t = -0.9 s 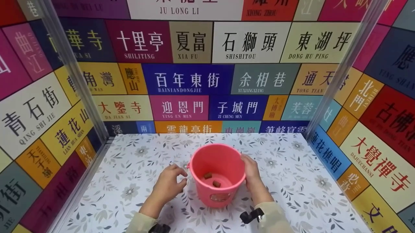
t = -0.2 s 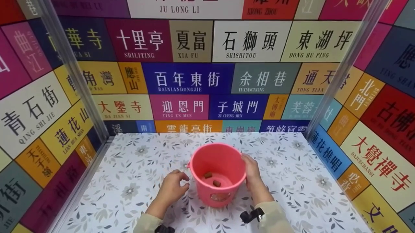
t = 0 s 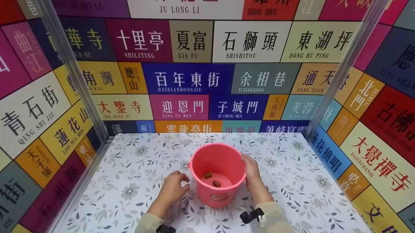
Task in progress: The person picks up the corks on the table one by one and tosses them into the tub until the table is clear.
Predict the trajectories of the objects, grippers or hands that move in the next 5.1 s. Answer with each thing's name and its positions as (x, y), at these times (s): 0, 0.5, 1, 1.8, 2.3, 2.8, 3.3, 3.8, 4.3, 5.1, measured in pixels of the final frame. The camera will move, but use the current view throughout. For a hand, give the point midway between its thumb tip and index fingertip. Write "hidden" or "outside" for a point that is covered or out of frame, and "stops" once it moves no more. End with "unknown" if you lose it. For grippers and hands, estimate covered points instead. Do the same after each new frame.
left hand: (193, 180) (191, 183) (190, 184) (186, 187) (188, 187) (188, 188) (188, 188) (188, 188) (187, 184) (181, 174)

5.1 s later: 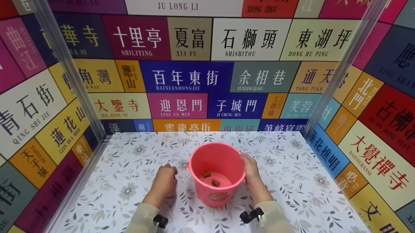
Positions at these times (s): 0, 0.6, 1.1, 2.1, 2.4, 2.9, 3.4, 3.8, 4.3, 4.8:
small brown cork: hidden hidden hidden hidden (191, 152) (197, 151) (205, 153) (211, 153) (217, 154) (221, 156)
left hand: (179, 173) (180, 166) (182, 159) (194, 151) (197, 149) (204, 149) (211, 150) (217, 151) (225, 152) (229, 155)

